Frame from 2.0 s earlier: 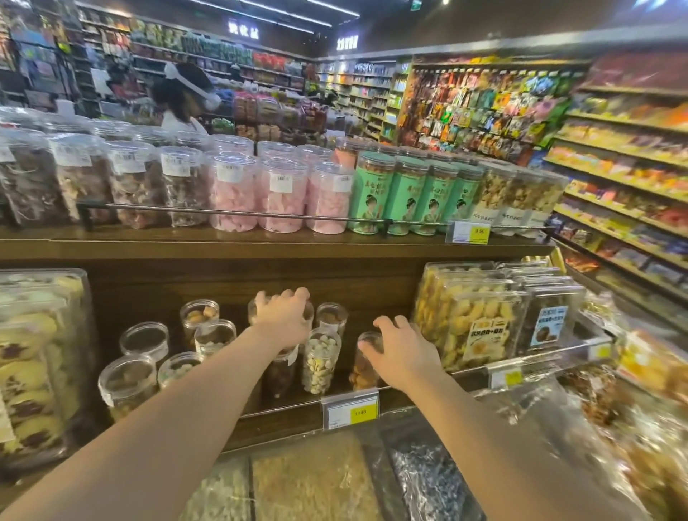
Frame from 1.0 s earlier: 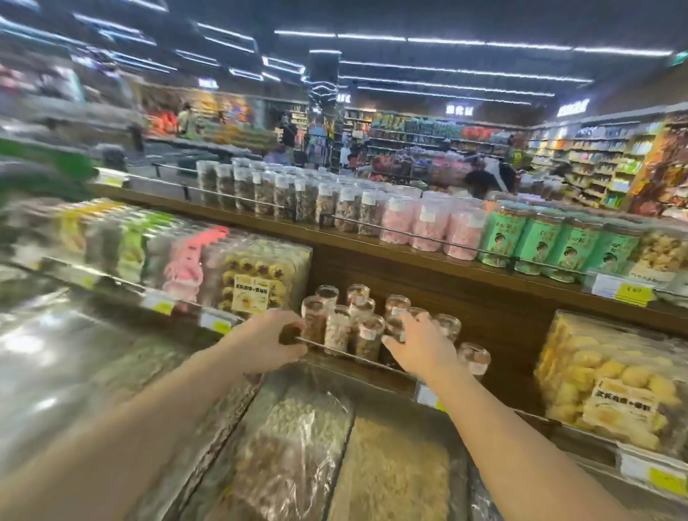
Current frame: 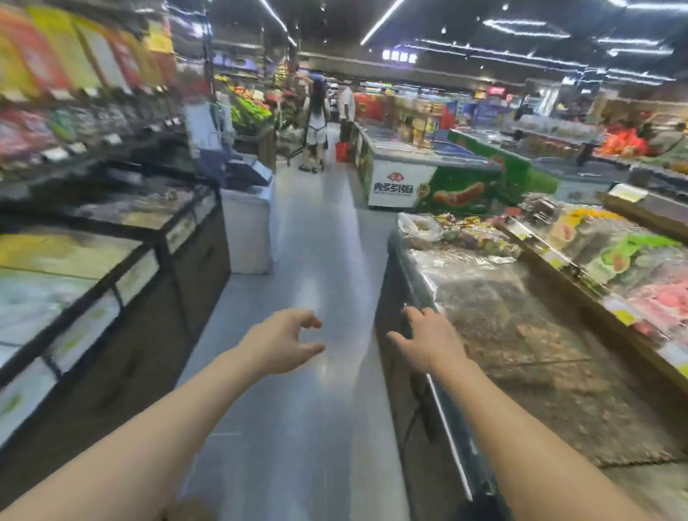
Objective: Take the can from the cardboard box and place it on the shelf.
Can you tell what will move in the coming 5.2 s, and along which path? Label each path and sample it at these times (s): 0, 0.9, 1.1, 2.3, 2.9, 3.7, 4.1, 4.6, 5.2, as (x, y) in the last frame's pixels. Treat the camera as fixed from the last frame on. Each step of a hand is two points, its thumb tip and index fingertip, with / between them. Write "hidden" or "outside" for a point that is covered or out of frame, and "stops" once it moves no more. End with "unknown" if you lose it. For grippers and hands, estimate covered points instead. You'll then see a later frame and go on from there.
clear can of round brown nuts: hidden (52, 461) (77, 479) outside outside (76, 393) (37, 283) (47, 250) (311, 329)
clear can of orange-brown nuts: hidden (162, 509) (162, 509) outside outside (116, 367) (117, 267) (181, 246) (442, 364)
left hand: (323, 344)/(319, 324) (66, 408)/(60, 406) (84, 424)/(75, 427) outside outside (89, 392)/(77, 371) (56, 271)/(53, 255) (91, 233)/(100, 206) (345, 319)/(357, 286)
right hand: (388, 332)/(405, 310) (114, 384)/(123, 366) (114, 403)/(121, 387) outside outside (110, 371)/(114, 356) (99, 251)/(117, 240) (163, 221)/(190, 210) (428, 318)/(460, 299)

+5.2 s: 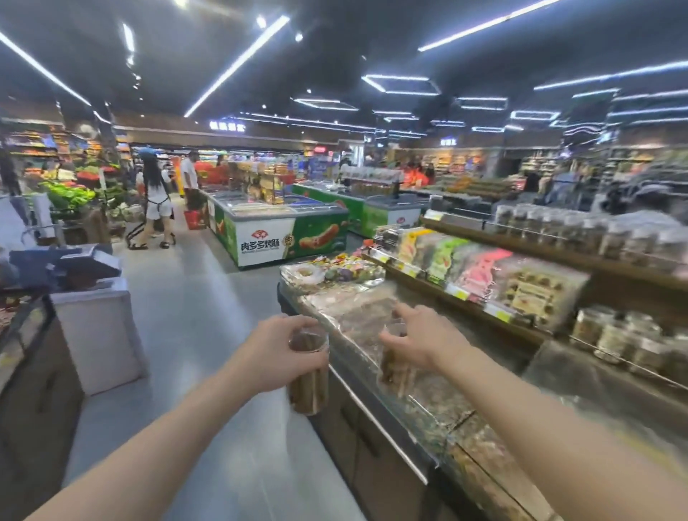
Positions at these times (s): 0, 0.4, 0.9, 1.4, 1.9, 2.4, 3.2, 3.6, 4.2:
clear can of round brown nuts: (308, 372) (491, 346) (600, 337) (613, 311) (665, 331) outside outside outside outside
clear can of orange-brown nuts: (398, 360) (588, 351) outside outside outside outside stops
left hand: (329, 353)/(326, 327) (518, 332)/(500, 303) (627, 326)/(615, 303) (636, 303)/(636, 289) outside outside outside outside outside
right hand: (379, 332)/(390, 313) (566, 328)/(573, 313) (676, 345)/(686, 332) outside outside outside outside outside outside

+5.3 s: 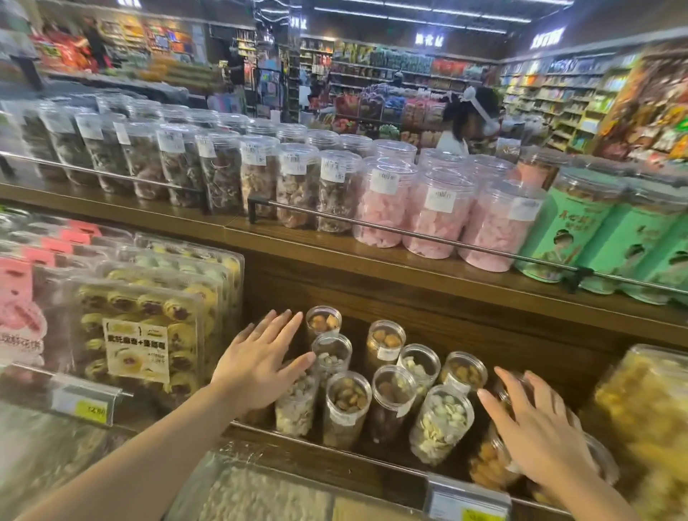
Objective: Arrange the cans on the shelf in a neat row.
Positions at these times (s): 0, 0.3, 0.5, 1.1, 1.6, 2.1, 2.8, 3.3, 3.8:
clear can of round brown nuts: (510, 392) (510, 392) (510, 392) (510, 392) (510, 392) (510, 392) (515, 401) (517, 391) (529, 391)
right hand: (487, 408)/(496, 366) (499, 415)/(498, 371) (494, 408)/(502, 366) (410, 335)/(413, 320) (376, 327)/(378, 327) (478, 354)/(473, 346) (505, 388)/(522, 377) (508, 366)/(519, 363) (527, 365)/(533, 346)

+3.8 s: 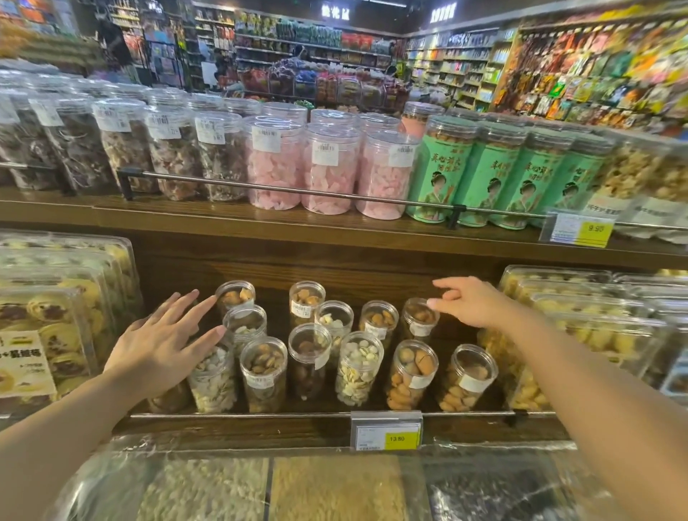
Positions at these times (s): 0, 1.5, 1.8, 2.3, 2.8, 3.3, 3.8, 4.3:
clear can of pale green-white nuts: (358, 368) (355, 375) (362, 372) (369, 377) stops
right hand: (426, 298)/(432, 283) (339, 356)/(359, 348) (356, 360)/(367, 348) (360, 366)/(380, 357) (333, 325)/(324, 309) (324, 317)/(330, 300) (334, 302)/(335, 283) (369, 318)/(389, 292)

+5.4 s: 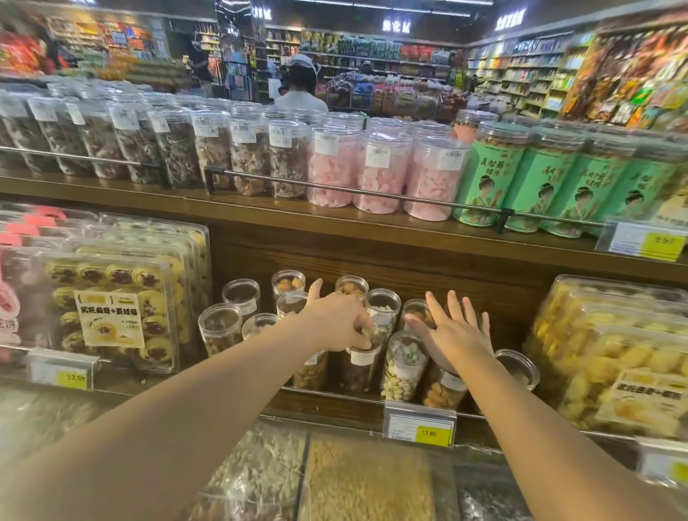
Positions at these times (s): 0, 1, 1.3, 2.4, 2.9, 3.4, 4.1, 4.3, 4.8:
clear can of pale seeds: (291, 304) (297, 316) (305, 316) stops
clear can of pistachios: (259, 328) (259, 328) (259, 328) (259, 328) (255, 353) (262, 356) (267, 353) stops
clear can of brown kernels: (221, 329) (221, 329) (221, 329) (221, 329) (221, 329) (221, 329) (216, 348) (220, 349) (227, 345)
left hand: (372, 336)/(371, 331) (296, 294)/(299, 302) (306, 310)/(304, 308) (278, 307)/(277, 299) (287, 325)/(274, 310) (294, 321)/(261, 321) (239, 324)/(216, 320) (244, 325)/(212, 315) (251, 278)/(240, 266)

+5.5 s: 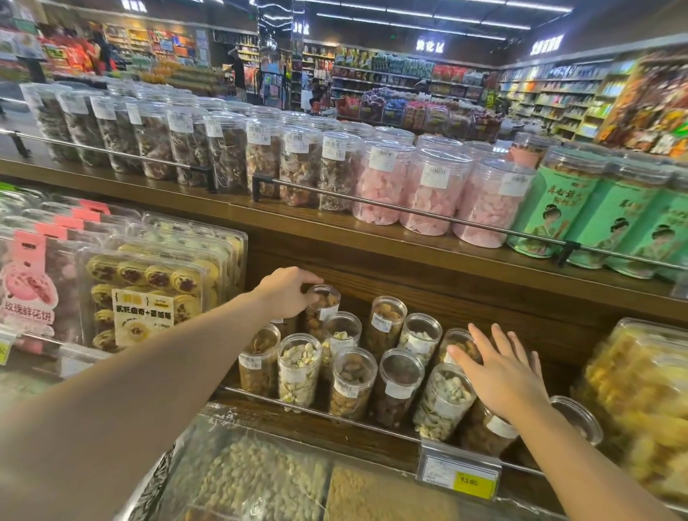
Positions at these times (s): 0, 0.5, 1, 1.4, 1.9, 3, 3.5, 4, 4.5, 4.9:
clear can of pistachios: (298, 372) (298, 372) (298, 372) (298, 372) (298, 372) (299, 376) (273, 368) (258, 360) (261, 369) (261, 369)
clear can of brown kernels: (258, 361) (258, 361) (258, 361) (261, 370) (269, 341) (273, 308) (273, 308) (273, 308) hidden hidden
clear can of dark snacks: (283, 320) (289, 284) stops
left hand: (317, 295)/(321, 282) (313, 298)/(330, 294) (273, 286)/(298, 270) (287, 317)/(290, 293) (292, 292)/(298, 279) (322, 340)/(325, 306) (289, 351)/(286, 346) (284, 320)/(284, 299) (297, 296)/(300, 278) (305, 302)/(312, 288)

